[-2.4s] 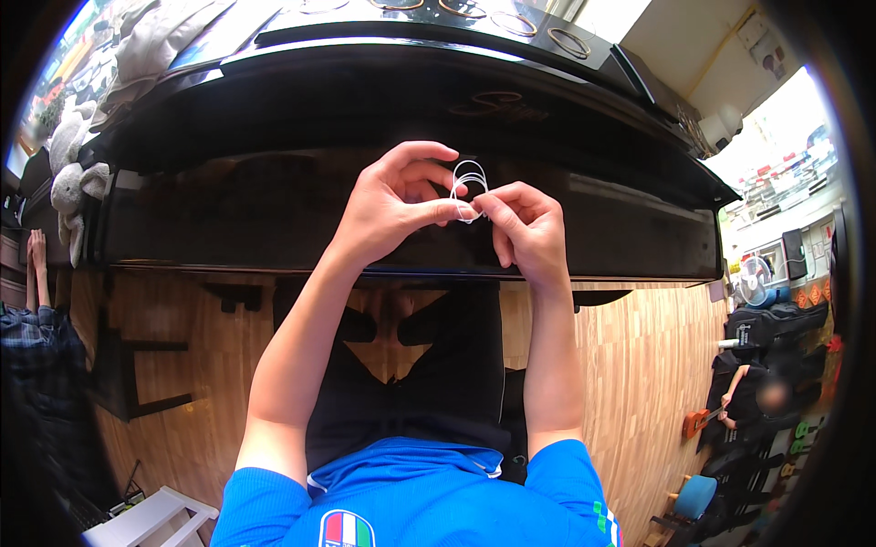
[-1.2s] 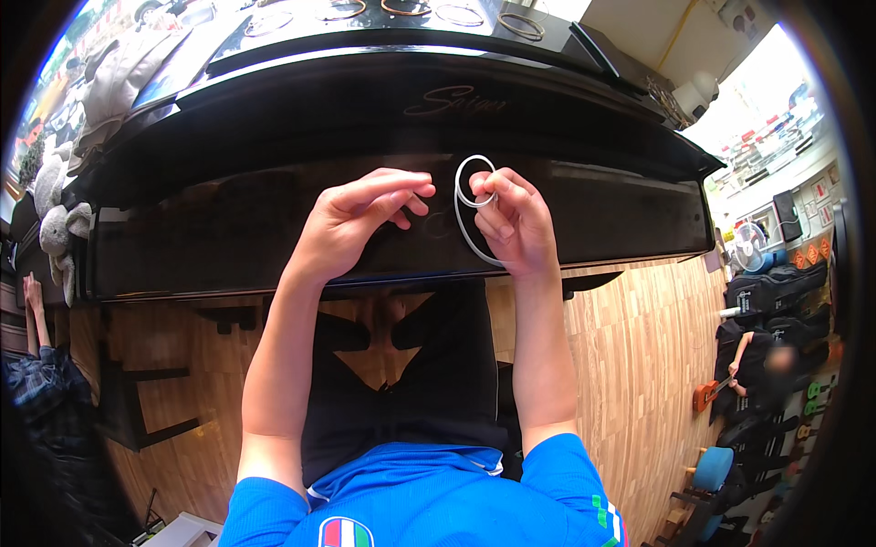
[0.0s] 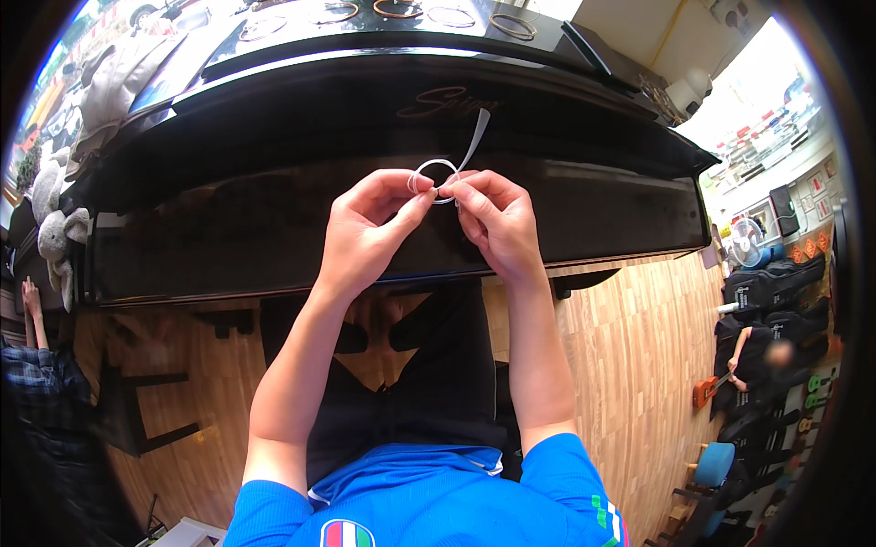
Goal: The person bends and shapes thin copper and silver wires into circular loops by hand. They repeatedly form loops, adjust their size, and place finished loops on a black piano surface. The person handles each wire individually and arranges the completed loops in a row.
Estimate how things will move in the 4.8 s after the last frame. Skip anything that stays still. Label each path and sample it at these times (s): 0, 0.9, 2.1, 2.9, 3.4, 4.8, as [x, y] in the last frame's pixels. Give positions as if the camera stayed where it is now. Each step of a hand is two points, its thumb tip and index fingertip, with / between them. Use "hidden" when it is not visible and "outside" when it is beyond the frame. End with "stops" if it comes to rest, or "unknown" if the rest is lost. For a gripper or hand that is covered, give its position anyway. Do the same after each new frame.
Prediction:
silver-white wire loop: [435, 179] [436, 185] [437, 179] [434, 182] [432, 182] [426, 206]
left hand: [426, 196]/[427, 183] [428, 202]/[430, 173] [436, 194]/[429, 171] [436, 200]/[448, 196] [445, 210]/[439, 202] [430, 194]/[432, 186]

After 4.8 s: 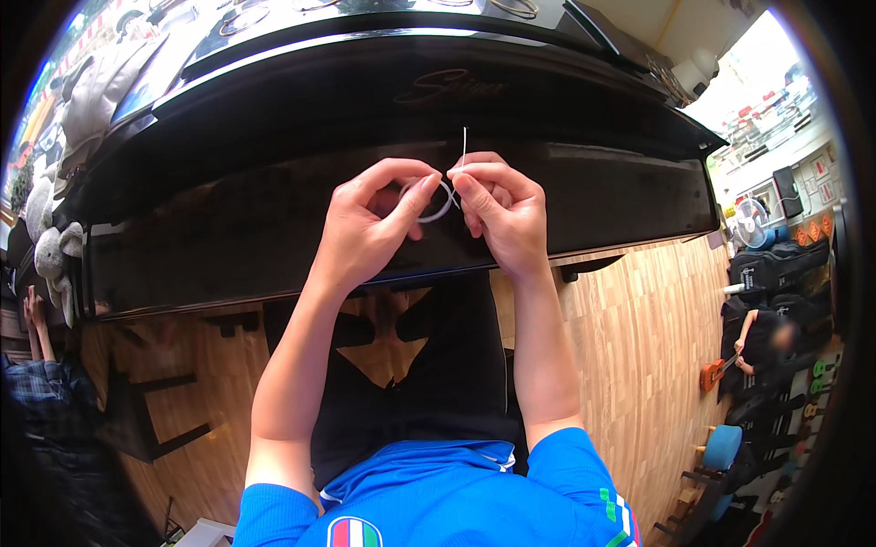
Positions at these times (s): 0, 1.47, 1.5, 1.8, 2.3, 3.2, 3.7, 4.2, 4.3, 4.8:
silver-white wire loop: [427, 200] [424, 190] [425, 190] [435, 195] [436, 199] [439, 189] [444, 197] [447, 185] [446, 183] [427, 168]
left hand: [431, 186]/[433, 178] [422, 183]/[420, 164] [422, 183]/[421, 167] [424, 193]/[428, 185] [432, 195]/[423, 173] [422, 187]/[420, 160] [424, 197]/[430, 164] [426, 191]/[420, 165] [426, 194]/[421, 167] [410, 174]/[406, 157]
right hand: [463, 180]/[454, 166] [446, 191]/[443, 177] [447, 190]/[443, 176] [452, 185]/[445, 172] [452, 186]/[443, 176] [455, 182]/[449, 172] [459, 181]/[453, 169] [466, 176]/[462, 158] [470, 173]/[465, 155] [452, 186]/[449, 175]

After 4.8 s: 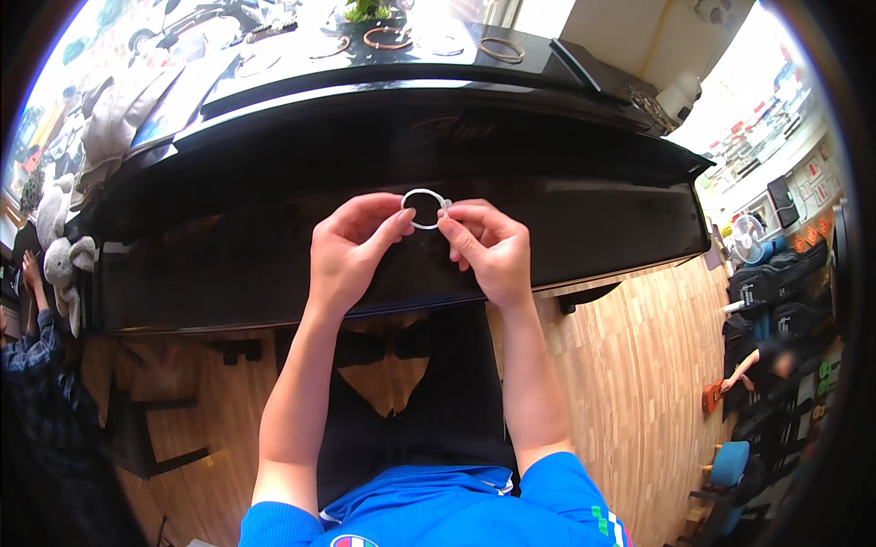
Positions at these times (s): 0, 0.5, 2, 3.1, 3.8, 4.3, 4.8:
silver-white wire loop: [423, 209] [438, 201] [545, 60] stops
left hand: [407, 215]/[404, 200] [395, 208]/[399, 195] [415, 215]/[406, 196] [672, 294]/[665, 267] [694, 280]/[685, 258] [648, 210]/[627, 198] [410, 156]/[390, 169]
right hand: [445, 225]/[443, 216] [461, 212]/[454, 210] [501, 94]/[511, 103] [420, 161]/[427, 164] [428, 164]/[434, 170] [403, 161]/[409, 170] [397, 173]/[401, 174]

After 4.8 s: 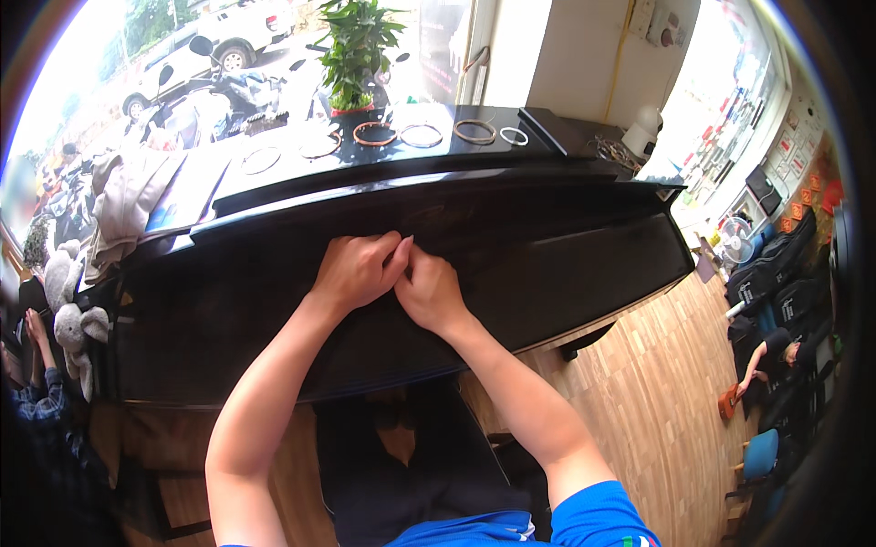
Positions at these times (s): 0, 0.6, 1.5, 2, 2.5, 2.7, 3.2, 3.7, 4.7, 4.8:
left hand: [405, 245]/[388, 257] [385, 240]/[376, 261] [385, 234]/[375, 238] [387, 236]/[379, 238] [381, 245]/[373, 255] [378, 248]/[369, 258] [384, 253]/[373, 264] [386, 256]/[375, 267] [377, 254]/[367, 267] [377, 254]/[368, 266]
right hand: [394, 260]/[397, 260] [386, 260]/[392, 259] [385, 241]/[397, 240] [387, 243]/[398, 238] [386, 254]/[392, 252] [384, 256]/[389, 255] [387, 260]/[395, 261] [390, 261]/[399, 264] [387, 256]/[404, 264] [387, 254]/[406, 263]

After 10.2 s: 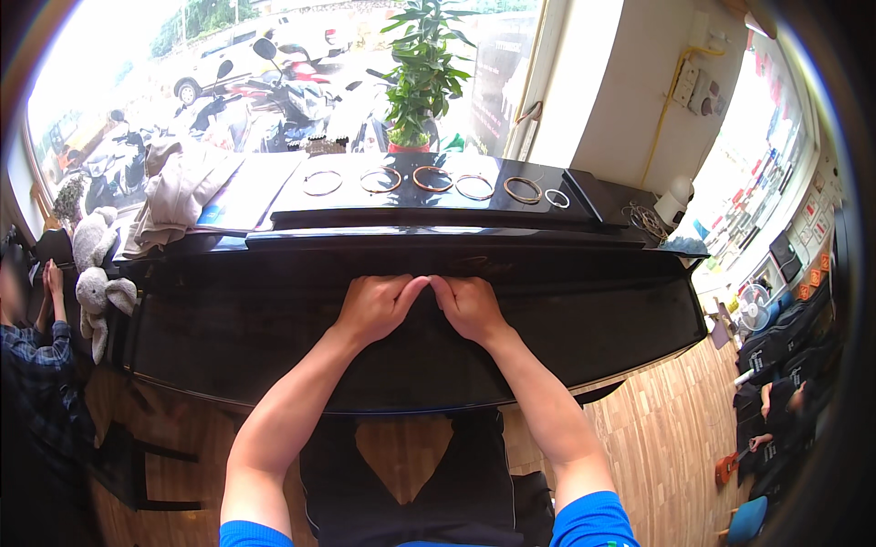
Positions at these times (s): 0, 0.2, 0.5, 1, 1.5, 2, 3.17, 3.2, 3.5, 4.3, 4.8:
thin copper wire loop: [323, 183] [323, 183] [323, 183] [323, 183] [323, 183] [323, 183] [422, 297] [424, 298] [424, 292] [430, 289] [433, 291]
left hand: [422, 281]/[410, 292] [423, 281]/[408, 293] [424, 284]/[405, 297] [428, 287]/[411, 299] [427, 285]/[408, 299] [384, 214]/[372, 215] [407, 271]/[418, 284] [408, 271]/[419, 285] [404, 268]/[417, 282] [405, 273]/[415, 275] [407, 275]/[417, 275]
right hand: [432, 280]/[431, 289] [432, 280]/[431, 289] [431, 281]/[430, 288] [432, 281]/[429, 287] [432, 281]/[431, 288] [432, 279]/[437, 296] [455, 256]/[444, 285] [455, 258]/[444, 285] [451, 283]/[442, 291] [451, 290]/[444, 288] [460, 289]/[444, 276]

